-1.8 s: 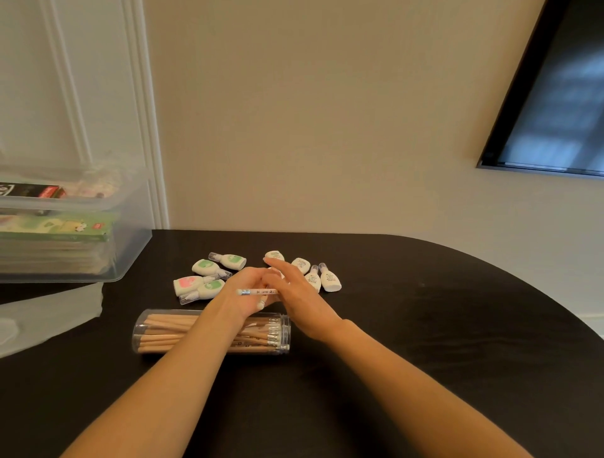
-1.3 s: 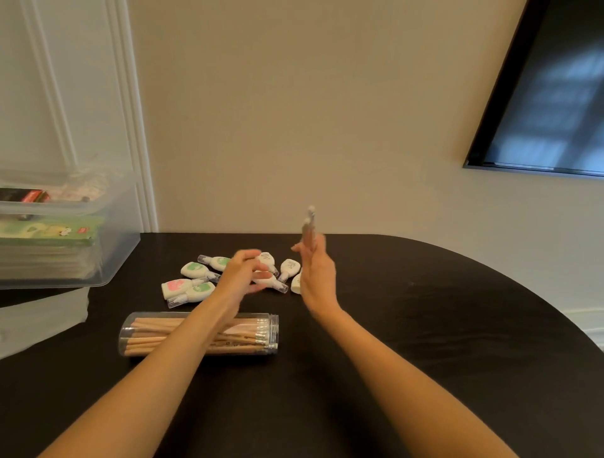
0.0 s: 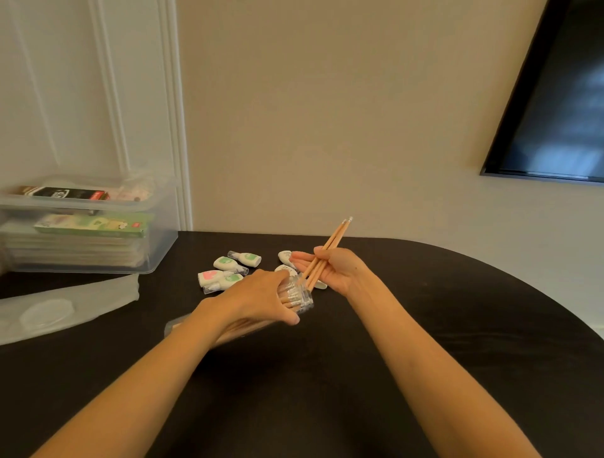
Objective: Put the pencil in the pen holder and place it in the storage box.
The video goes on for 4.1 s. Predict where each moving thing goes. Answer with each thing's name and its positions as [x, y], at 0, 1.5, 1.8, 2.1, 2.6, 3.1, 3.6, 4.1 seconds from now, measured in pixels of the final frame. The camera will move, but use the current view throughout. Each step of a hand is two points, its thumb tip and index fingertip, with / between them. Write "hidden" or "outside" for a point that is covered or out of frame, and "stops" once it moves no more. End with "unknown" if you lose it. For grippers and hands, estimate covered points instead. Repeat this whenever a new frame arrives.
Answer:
clear cylindrical pencil holder: [241, 316] [251, 282] [226, 289] [184, 293] [202, 284] [271, 298] [302, 295] [300, 296]
round clear plastic lid: [47, 314] [47, 314] [47, 314] [75, 293] [118, 261] [214, 299] [243, 301] [245, 302]
left hand: [303, 316]/[293, 287] [270, 229]/[239, 212] [188, 231]/[172, 227] [87, 301]/[69, 270] [113, 253]/[112, 262] [221, 274]/[225, 285] [252, 278]/[260, 287] [259, 285]/[259, 290]
right hand: [313, 253]/[305, 250] [270, 290]/[259, 256] [202, 303]/[214, 265] [173, 311]/[178, 275] [192, 300]/[191, 266] [268, 303]/[258, 271] [302, 301]/[290, 270] [301, 304]/[287, 272]

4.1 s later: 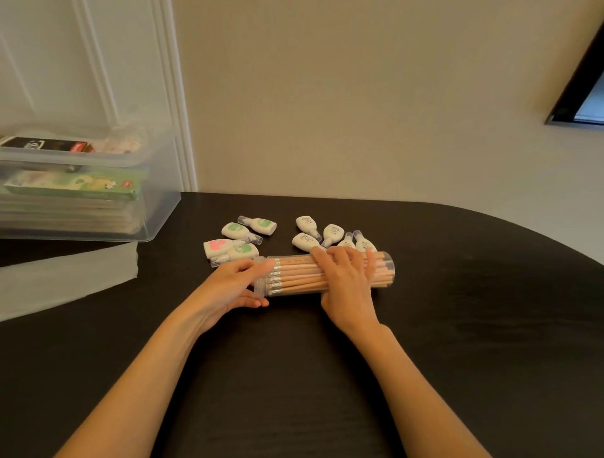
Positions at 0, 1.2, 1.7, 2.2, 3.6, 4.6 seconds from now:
clear cylindrical pencil holder: [327, 273] [335, 272] [339, 269] [337, 271] [342, 270] [183, 50]
round clear plastic lid: [260, 278] [275, 272] [268, 275] [270, 279] [282, 264] [223, 12]
left hand: [277, 260]/[276, 264] [293, 284]/[284, 254] [279, 251]/[274, 278] [283, 261]/[279, 276] [299, 268]/[292, 238] [163, 102]/[162, 91]
right hand: [327, 282]/[310, 244] [335, 282]/[321, 244] [336, 281]/[327, 243] [333, 282]/[320, 244] [335, 281]/[327, 243] [159, 42]/[176, 57]

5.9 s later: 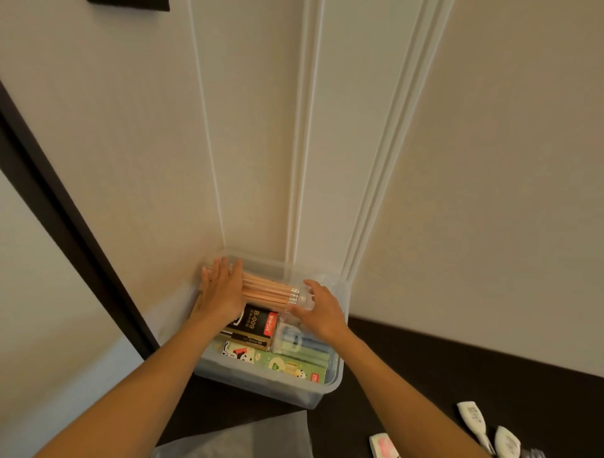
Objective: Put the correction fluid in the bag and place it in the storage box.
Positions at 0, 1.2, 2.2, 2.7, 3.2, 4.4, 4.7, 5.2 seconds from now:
clear cylindrical pencil holder: [261, 290] [249, 292] stops
translucent plastic bag: [245, 443] [234, 456] outside outside outside outside outside outside
left hand: [234, 290]/[238, 252] outside/[314, 443] outside outside outside outside outside outside
right hand: [287, 302]/[302, 275] outside/[400, 440] outside outside outside outside outside outside

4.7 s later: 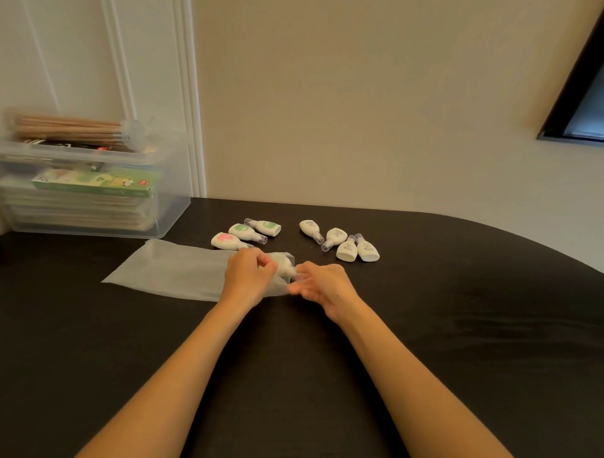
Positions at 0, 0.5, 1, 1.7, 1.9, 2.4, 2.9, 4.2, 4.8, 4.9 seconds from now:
translucent plastic bag: [196, 271] [205, 268] [216, 256] [223, 262] [222, 261] [222, 263] [218, 263] [221, 261] [224, 256] [224, 255]
green-label correction fluid bottle: hidden hidden hidden [237, 273] [234, 274] hidden hidden [225, 271] [220, 266] [220, 266]
green-label correction fluid bottle: [283, 266] [277, 270] [271, 260] hidden hidden hidden [271, 265] [264, 258] hidden hidden
pink-label correction fluid bottle: [346, 249] [346, 249] [346, 249] [348, 245] [345, 242] [328, 262] [309, 275] [270, 277] hidden hidden
pink-label correction fluid bottle: [334, 238] [334, 238] [334, 238] [334, 238] [334, 238] [334, 238] [334, 238] [334, 238] [324, 233] [322, 235]
left hand: [272, 256]/[272, 259] [281, 283]/[272, 262] [267, 265]/[259, 240] [282, 273]/[276, 246] [288, 278]/[281, 236] [275, 259]/[272, 255] [271, 273]/[261, 247] [275, 277]/[260, 258] [268, 266]/[270, 252] [268, 265]/[270, 251]
right hand: [296, 269]/[290, 273] [293, 270]/[298, 249] [303, 261]/[297, 264] [338, 256]/[335, 244] [337, 256]/[344, 237] [330, 258]/[337, 257] [316, 270]/[315, 264] [303, 269]/[298, 269] [317, 248]/[319, 241] [325, 247]/[324, 242]

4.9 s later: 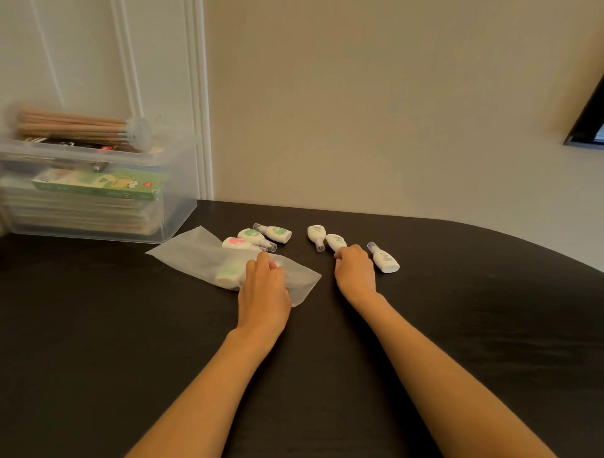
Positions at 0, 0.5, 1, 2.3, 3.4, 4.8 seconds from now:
translucent plastic bag: [232, 264] [226, 265] [226, 265] [228, 263] [222, 263] [216, 264]
green-label correction fluid bottle: [227, 276] [225, 276] [223, 278] [218, 274] [218, 273] [209, 274]
pink-label correction fluid bottle: [336, 243] [330, 278] [303, 276] [291, 270] hidden hidden
pink-label correction fluid bottle: [384, 259] [384, 259] [384, 259] [372, 258] [304, 282] [282, 283]
left hand: [280, 277]/[281, 261] [282, 260]/[278, 255] [283, 264]/[278, 269] [274, 274]/[273, 263] [279, 261]/[281, 259] [295, 284]/[277, 268]
right hand: [339, 256]/[337, 251] [342, 259]/[336, 268] [308, 277]/[310, 273] [364, 265]/[369, 244] [303, 271]/[299, 268] [306, 266]/[310, 250]

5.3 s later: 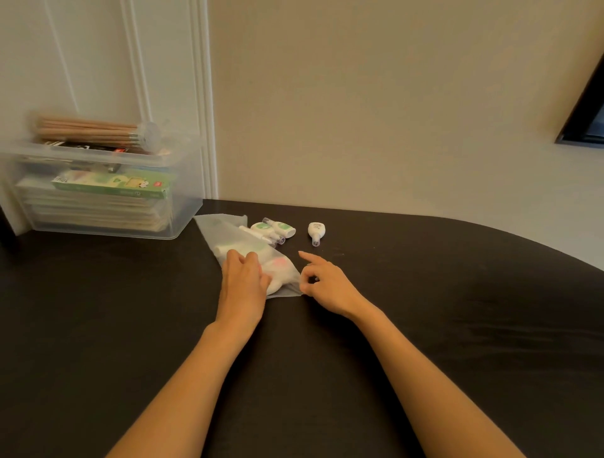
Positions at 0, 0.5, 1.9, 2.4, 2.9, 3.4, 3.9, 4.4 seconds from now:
translucent plastic bag: [247, 253] [260, 272] [247, 290] [241, 292] stops
pink-label correction fluid bottle: [279, 263] [288, 281] [272, 284] hidden hidden hidden hidden hidden
pink-label correction fluid bottle: [273, 283] [270, 297] [261, 306] [259, 305] [257, 304] [251, 307] [259, 312] [261, 309]
left hand: [263, 265]/[259, 266] [277, 299]/[259, 291] [214, 260]/[218, 259] [203, 263]/[201, 254] [199, 251]/[190, 247] [183, 248]/[186, 265] [176, 245]/[180, 256] [196, 260]/[194, 244]
right hand: [303, 284]/[301, 293] [313, 305]/[312, 315] [311, 255]/[307, 264] [230, 262]/[222, 266] [224, 263]/[216, 260] [225, 263]/[210, 260] [220, 269]/[202, 265] [220, 269]/[198, 253]

